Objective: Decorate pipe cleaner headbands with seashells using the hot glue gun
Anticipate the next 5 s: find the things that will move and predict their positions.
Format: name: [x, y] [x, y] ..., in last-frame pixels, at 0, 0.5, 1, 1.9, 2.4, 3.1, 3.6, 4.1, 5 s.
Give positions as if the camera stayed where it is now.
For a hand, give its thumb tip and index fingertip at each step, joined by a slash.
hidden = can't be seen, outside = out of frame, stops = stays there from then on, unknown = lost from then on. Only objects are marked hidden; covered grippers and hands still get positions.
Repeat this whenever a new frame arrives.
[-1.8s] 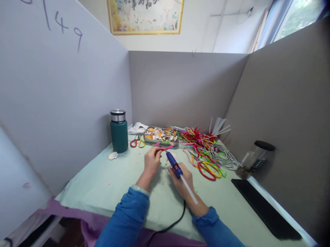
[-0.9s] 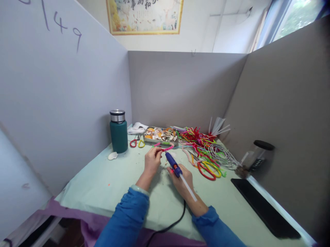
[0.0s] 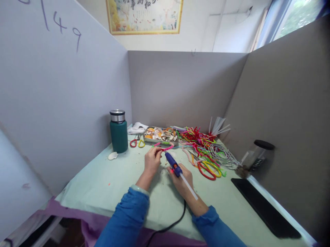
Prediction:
blue hot glue gun: [174, 165] [174, 165] [174, 165] [167, 173] [173, 169] stops
pink, green and red wrapped headband: [165, 146] [165, 146] [165, 146] [157, 142] [158, 144] [165, 143] [167, 146] stops
left hand: [161, 151]/[163, 151] [161, 151]/[163, 151] [161, 151]/[163, 151] [153, 147]/[154, 146] [154, 148]/[155, 147] [163, 153]/[166, 153] [164, 154]/[167, 154] [166, 155]/[168, 155] [161, 152]/[164, 152]
right hand: [169, 168]/[171, 170] [169, 168]/[172, 171] [169, 168]/[172, 171] [165, 165]/[164, 166] [160, 163]/[157, 164] [172, 157]/[171, 156] [171, 156]/[169, 156] [172, 155]/[170, 154] [174, 155]/[172, 154]

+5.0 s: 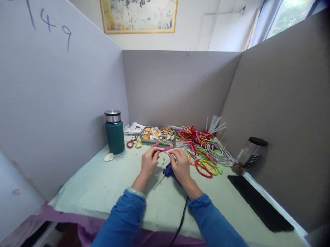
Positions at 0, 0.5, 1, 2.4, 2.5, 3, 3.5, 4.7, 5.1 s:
blue hot glue gun: [169, 170] [172, 170] [186, 161] [180, 160] [179, 160] [173, 162] [173, 163] [173, 165] [172, 166]
pink, green and red wrapped headband: [163, 148] [158, 154] [158, 154] [154, 153] [154, 153] [154, 153] [154, 153] [159, 151] [156, 147]
left hand: [158, 152]/[161, 151] [155, 153]/[158, 153] [156, 154]/[159, 153] [168, 158]/[169, 160] [171, 160]/[171, 161] [169, 153]/[171, 162] [165, 150]/[174, 154] [156, 154]/[158, 154] [155, 153]/[157, 153]
right hand: [171, 155]/[169, 154] [174, 178]/[175, 170] [177, 165]/[175, 161] [174, 170]/[171, 166] [173, 168]/[170, 167] [166, 171]/[164, 174] [165, 173]/[163, 173] [167, 172]/[168, 176] [167, 171]/[170, 178]

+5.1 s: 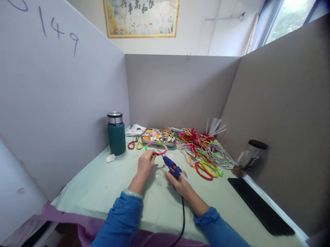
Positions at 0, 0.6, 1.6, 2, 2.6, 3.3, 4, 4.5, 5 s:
blue hot glue gun: [173, 167] [174, 153] [118, 170] [134, 162] stops
pink, green and red wrapped headband: [156, 148] [155, 155] stops
bunch of bare grey headbands: [220, 156] [220, 156] [220, 156] [220, 156] [219, 152] [213, 151] [202, 145] [191, 148] [195, 147]
left hand: [156, 155]/[158, 155] [168, 163]/[169, 166] [147, 157]/[142, 163] [168, 164]/[168, 163] [163, 160]/[163, 158] [175, 161]/[176, 163] [186, 159]/[186, 160] [188, 142]/[186, 146] [204, 156]/[201, 151]
right hand: [167, 173]/[170, 180] [170, 153]/[164, 156] [177, 166]/[176, 170] [197, 163]/[195, 163] [212, 156]/[213, 155] [208, 153]/[211, 155] [198, 149]/[199, 149] [203, 143]/[203, 145] unknown

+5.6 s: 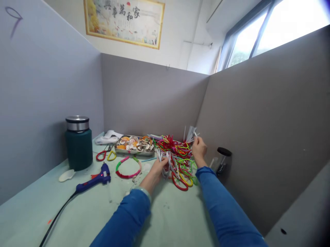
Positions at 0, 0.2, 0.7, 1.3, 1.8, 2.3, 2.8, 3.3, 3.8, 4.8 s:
bunch of bare grey headbands: [168, 163] [166, 164] [163, 167] [162, 167] [163, 167] [164, 168] [164, 169] [163, 167] [162, 168] [193, 138]
left hand: [171, 157]/[169, 161] [168, 159]/[169, 160] [167, 164]/[166, 163] [166, 163]/[166, 163] [166, 163]/[165, 164] [167, 163]/[166, 164] [164, 160]/[165, 163] [159, 155]/[164, 161] [160, 159]/[162, 161] [161, 159]/[162, 160]
right hand: [194, 138]/[192, 140] [190, 136]/[188, 140] [167, 166]/[168, 167] [167, 166]/[166, 170] [170, 164]/[170, 165] [171, 164]/[169, 166] [165, 169]/[164, 166] [162, 171]/[162, 171] [163, 168]/[162, 169] [198, 133]/[199, 138]

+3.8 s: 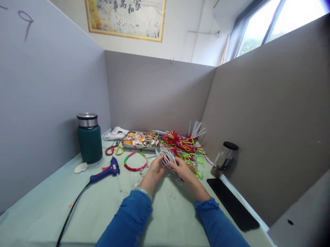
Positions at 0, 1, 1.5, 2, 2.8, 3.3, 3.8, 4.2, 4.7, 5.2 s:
bunch of bare grey headbands: [168, 161] [198, 132] [202, 155] [201, 156] [205, 162] stops
single bare grey headband: hidden hidden hidden hidden [177, 151] [171, 175] [173, 195] stops
red pipe cleaner: hidden hidden hidden hidden hidden hidden hidden [181, 142] [168, 159] [161, 162]
left hand: [165, 153]/[167, 155] [166, 153]/[168, 154] [167, 155]/[167, 156] [166, 159]/[166, 160] [166, 161]/[163, 154] [158, 155]/[159, 159] [158, 157]/[159, 160] [161, 164]/[163, 168] [166, 164]/[167, 164] [163, 162]/[162, 163]
right hand: [169, 162]/[168, 163] [203, 128]/[204, 133] [200, 156]/[202, 153] [198, 151]/[195, 150] [181, 143]/[179, 143] [173, 157]/[169, 157] unknown

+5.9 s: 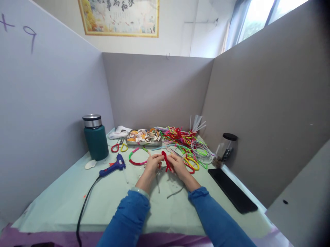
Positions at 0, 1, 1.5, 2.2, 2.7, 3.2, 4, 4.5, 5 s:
right hand: [166, 157]/[167, 162] [167, 158]/[166, 156] [168, 160]/[167, 158] [169, 159]/[169, 156] [167, 157]/[168, 158] [175, 153]/[174, 151] [166, 156]/[167, 155] [171, 153]/[173, 158] [169, 154]/[169, 158]

